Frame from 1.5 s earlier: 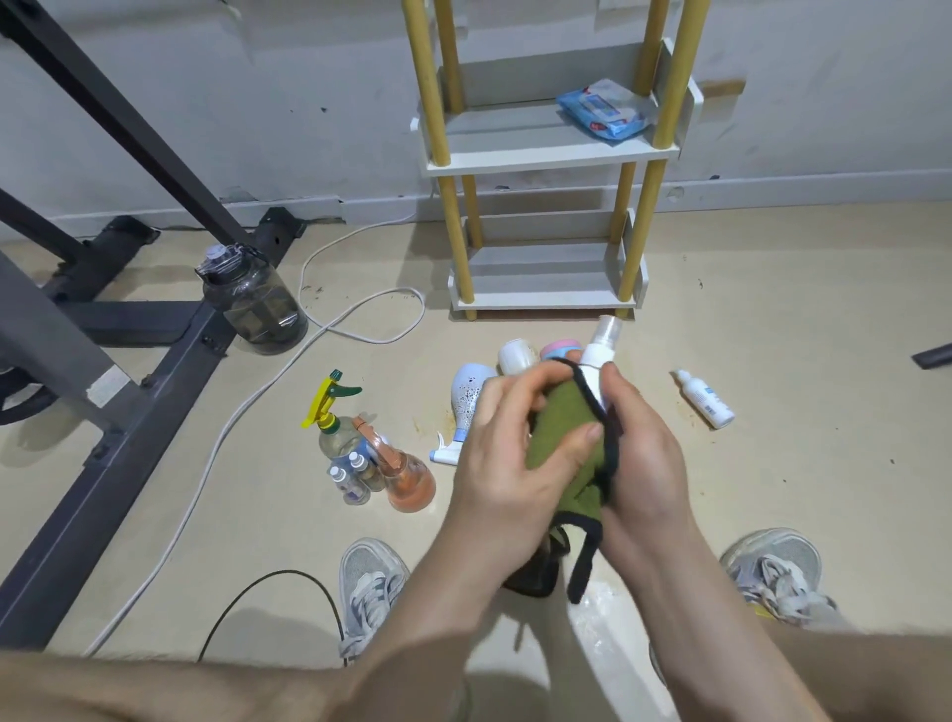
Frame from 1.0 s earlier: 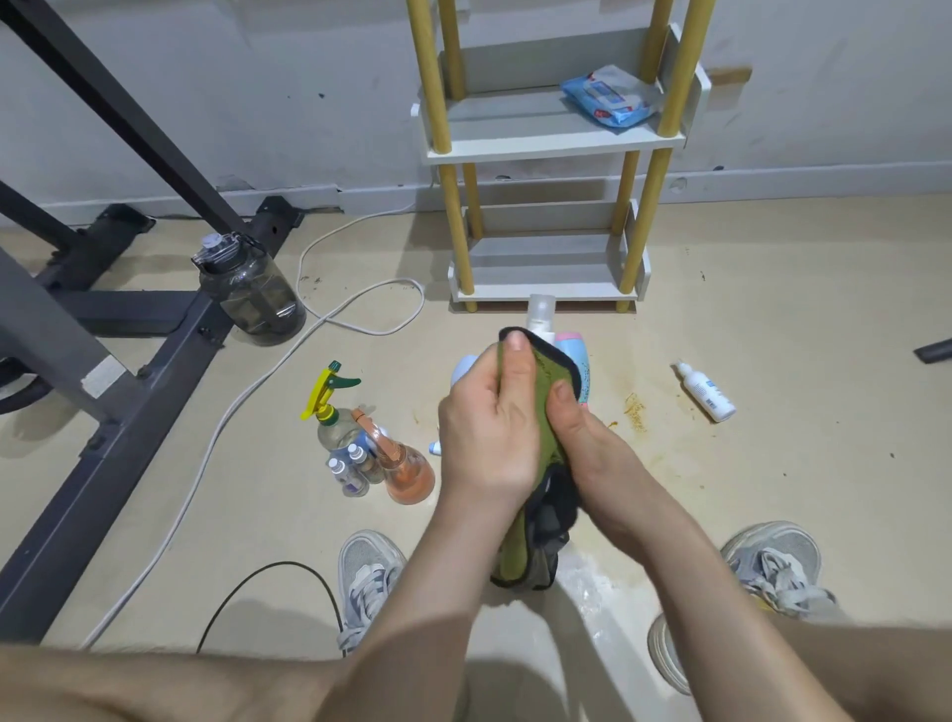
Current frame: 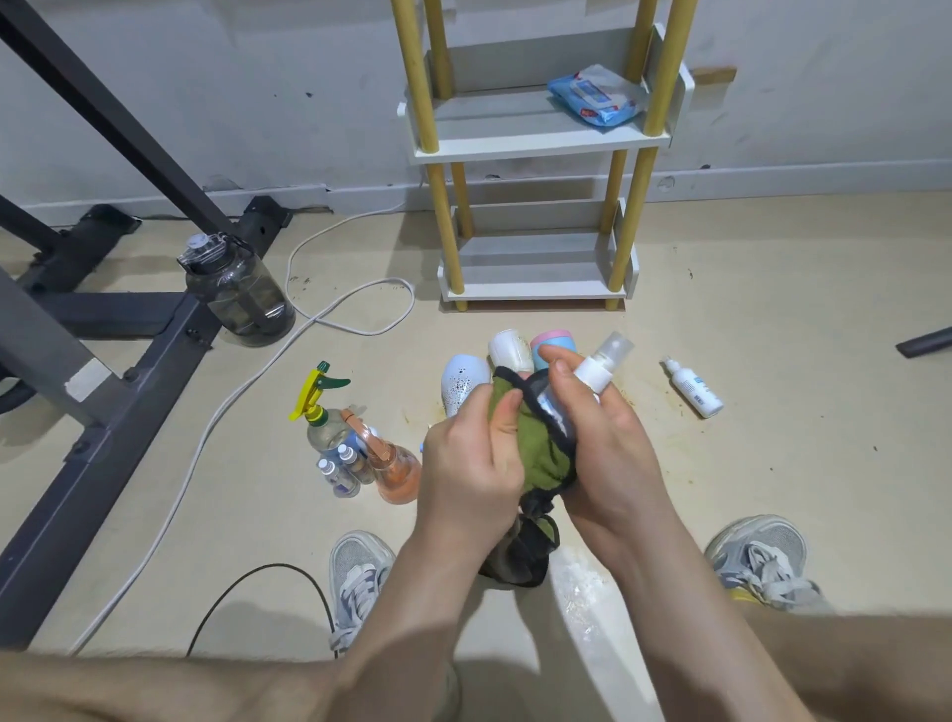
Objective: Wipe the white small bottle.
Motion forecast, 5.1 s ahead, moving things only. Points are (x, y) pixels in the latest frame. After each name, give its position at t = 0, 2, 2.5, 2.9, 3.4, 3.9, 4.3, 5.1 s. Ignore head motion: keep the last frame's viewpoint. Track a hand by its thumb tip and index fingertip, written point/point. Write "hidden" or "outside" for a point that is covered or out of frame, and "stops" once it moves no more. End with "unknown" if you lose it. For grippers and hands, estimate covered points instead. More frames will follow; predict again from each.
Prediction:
green and gray cloth: (535, 469) (564, 490) (513, 503) (551, 531) (528, 490) (520, 481) (570, 479) (525, 487)
small white spray bottle: (573, 390) (547, 422) (510, 359) (521, 392) (472, 362) (474, 375) (537, 416) (495, 419)
left hand: (509, 388)/(501, 430) (564, 364)/(564, 382) (466, 296)/(510, 334) (558, 356)/(554, 357) (505, 322)/(503, 355) (480, 345)/(483, 342) (540, 432)/(542, 410) (455, 379)/(446, 344)
right hand: (552, 363)/(527, 359) (624, 320)/(579, 310) (527, 357)/(511, 323) (553, 365)/(524, 421) (519, 354)/(477, 349) (526, 390)/(513, 354) (594, 341)/(549, 366) (512, 419)/(488, 406)

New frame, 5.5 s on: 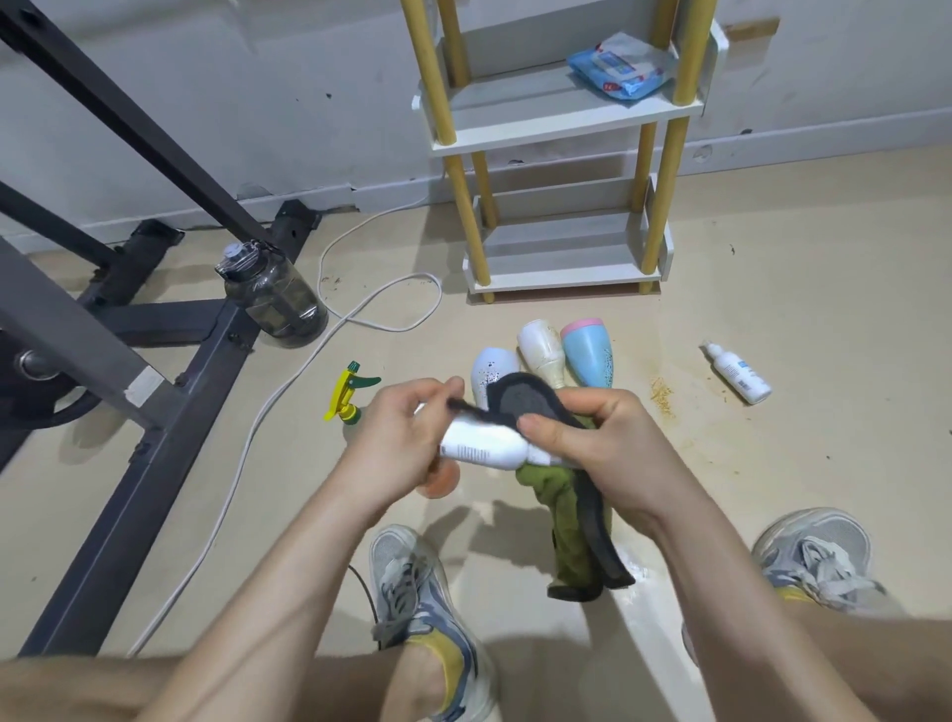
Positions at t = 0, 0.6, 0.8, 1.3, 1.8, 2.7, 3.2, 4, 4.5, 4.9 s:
green and gray cloth: (568, 499) (566, 461) (524, 406) (493, 484) (492, 483) (511, 464) (633, 464) (682, 421) (641, 400) (608, 362)
small white spray bottle: (494, 444) (536, 460) (490, 385) (449, 407) (370, 424) (385, 484) stops
small white spray bottle with blue label: (738, 374) (738, 374) (738, 374) (738, 374) (738, 374) (738, 374) (738, 374) (711, 370) (667, 348) (618, 336)
left hand: (465, 383)/(460, 427) (541, 457)/(539, 465) (497, 382)/(492, 395) (455, 402)/(456, 408) (367, 403)/(357, 400) (387, 470)/(368, 475) (547, 462)/(558, 468) (659, 443)/(677, 431) (601, 397)/(608, 394) (646, 354)/(619, 317)
right hand: (518, 422)/(517, 425) (614, 376)/(584, 378) (515, 390)/(506, 445) (463, 418)/(441, 426) (454, 430)/(462, 449) (514, 419)/(497, 432) (707, 415)/(693, 406) (702, 367)/(711, 373) (658, 347)/(660, 324) (659, 286)/(610, 312)

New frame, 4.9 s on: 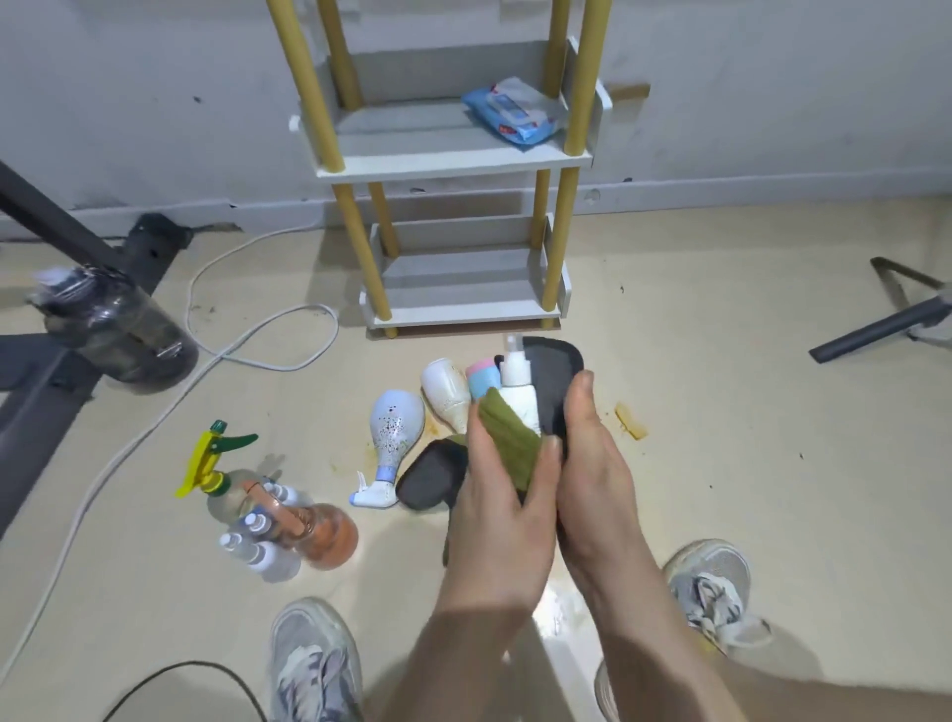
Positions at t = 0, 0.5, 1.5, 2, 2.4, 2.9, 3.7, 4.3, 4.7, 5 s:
green and gray cloth: (509, 439) (524, 592) (446, 530) (463, 478) (445, 487) (471, 538) (458, 557) (431, 549) (456, 572) (411, 542)
small white spray bottle with blue label: (519, 402) (522, 395) (363, 385) (429, 416) (404, 390) (497, 424) (442, 422) (368, 411) (404, 409) (419, 467)
left hand: (548, 434)/(519, 384) (503, 425)/(503, 414) (390, 394)/(417, 419) (476, 462)/(490, 467) (479, 447)/(468, 427) (457, 505)/(472, 480) (394, 437)/(390, 452) (398, 440)/(403, 421) (410, 449)/(423, 424) (394, 436)/(416, 427)
right hand: (559, 361)/(510, 376) (506, 402)/(499, 378) (407, 505)/(460, 370) (493, 524)/(454, 425) (448, 550)/(410, 494) (486, 449)/(456, 423) (473, 444)/(437, 464) (512, 450)/(518, 380) (457, 467)/(442, 492) (446, 497)/(458, 496)

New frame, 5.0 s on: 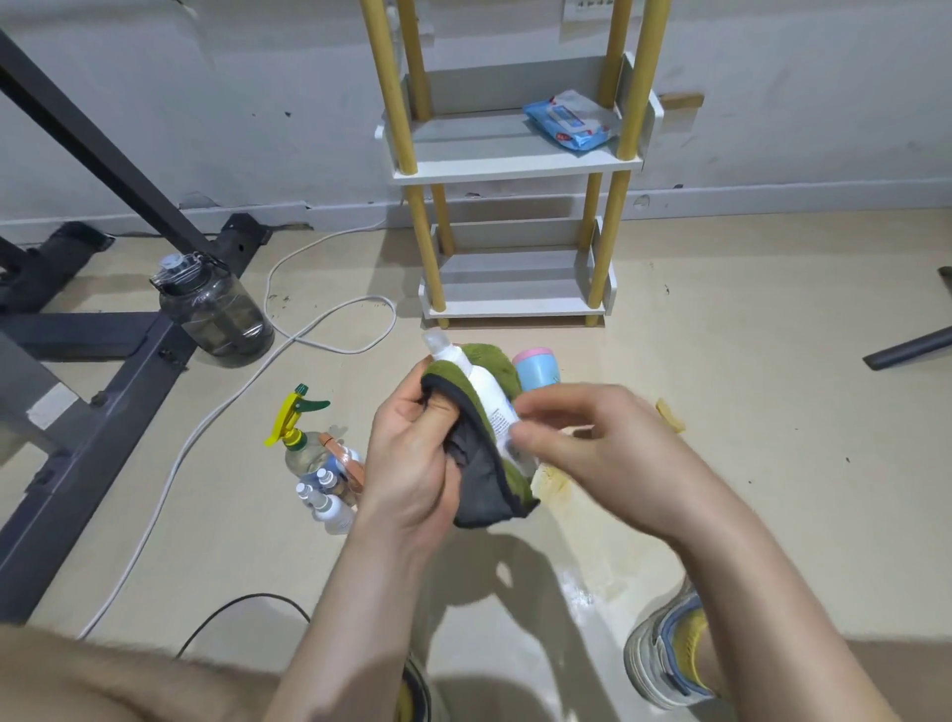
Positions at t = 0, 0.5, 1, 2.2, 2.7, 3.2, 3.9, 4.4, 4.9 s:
green and gray cloth: (482, 454) (483, 485) (503, 504) (511, 443) (535, 524) (515, 425) (520, 524) (508, 473) (512, 501)
small white spray bottle with blue label: (488, 402) (510, 436) (480, 384) (554, 373) (565, 396) (559, 393) (501, 390) (493, 382) (499, 381)
left hand: (472, 373)/(491, 364) (465, 358)/(514, 373) (479, 393)/(510, 394) (547, 451)/(527, 371) (579, 436)/(578, 462) (530, 451)/(507, 410) (456, 366)/(470, 404) (468, 404)/(494, 389) (503, 380)/(507, 389)
right hand: (510, 423)/(519, 427) (492, 433)/(509, 481) (509, 484)/(484, 360) (542, 373)/(513, 385) (545, 396)/(536, 405) (528, 391)/(533, 416) (485, 447)/(489, 417) (473, 435)/(508, 398) (508, 403)/(506, 437)

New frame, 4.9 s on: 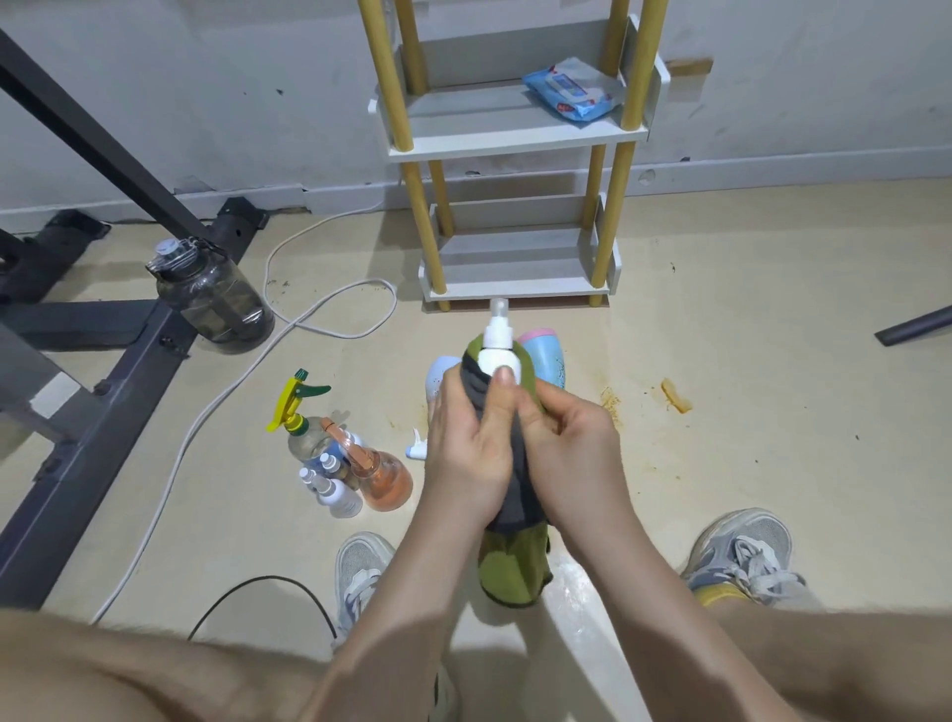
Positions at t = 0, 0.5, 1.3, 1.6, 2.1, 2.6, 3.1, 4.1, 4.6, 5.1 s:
green and gray cloth: (513, 484) (470, 503) (461, 423) (477, 525) (525, 453) (482, 533) (434, 444) (491, 449) (474, 523) (499, 496)
small white spray bottle with blue label: (498, 362) (475, 381) (423, 374) (460, 373) (517, 394) (483, 416) (382, 433) (466, 388) (503, 465) (460, 427)
left hand: (502, 361)/(506, 370) (429, 328)/(433, 381) (383, 315)/(421, 340) (436, 338)/(467, 344) (507, 454)/(495, 477) (470, 413)/(466, 361) (375, 418)/(370, 426) (464, 407)/(455, 425) (467, 378)/(470, 388) (427, 420)/(421, 406)
right hand: (507, 384)/(507, 419) (468, 398)/(463, 364) (464, 402)/(446, 358) (487, 377)/(478, 347) (558, 372)/(518, 402) (492, 435)/(474, 443) (443, 464)/(387, 415) (491, 385)/(465, 409) (492, 404)/(459, 415) (500, 394)/(479, 402)

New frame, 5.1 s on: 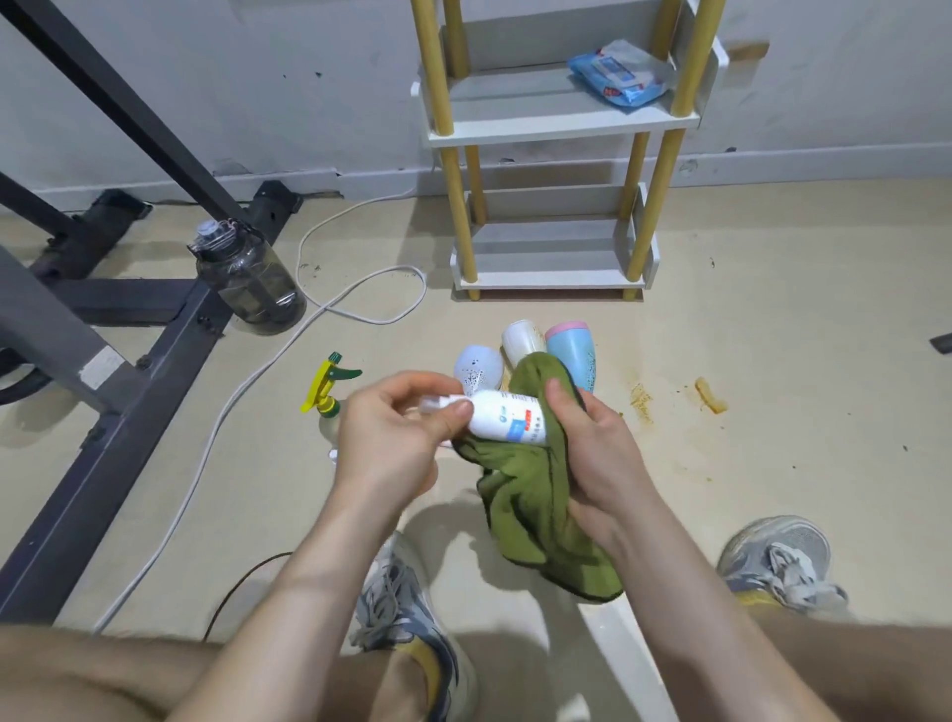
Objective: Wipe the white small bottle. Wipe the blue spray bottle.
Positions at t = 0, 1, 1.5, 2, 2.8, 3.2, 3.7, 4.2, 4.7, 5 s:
green and gray cloth: (535, 488) (515, 499) (480, 490) (445, 503) (482, 471) (524, 456) (614, 458) (619, 448) (603, 424) (619, 418)
small white spray bottle with blue label: (498, 417) (530, 404) (449, 433) (334, 464) (324, 468) stops
blue and pink trigger spray bottle: (573, 356) (573, 356) (573, 356) (573, 356) (573, 356) (573, 356) (573, 356) (577, 370) (631, 329) (612, 316)
left hand: (466, 409)/(461, 394) (519, 419)/(519, 409) (421, 427)/(434, 418) (291, 456)/(301, 471) (323, 463)/(326, 456) (292, 382)/(307, 361) (563, 413)/(571, 406) (561, 350)/(588, 332) (650, 366)/(604, 340) (631, 342)/(622, 341)
right hand: (540, 385)/(517, 392) (544, 406)/(520, 404) (468, 396)/(459, 415) (434, 415)/(440, 449) (492, 425)/(475, 437) (539, 405)/(524, 397) (662, 399)/(645, 392) (663, 413)/(643, 408) (662, 331)/(653, 312) (656, 299)/(621, 296)

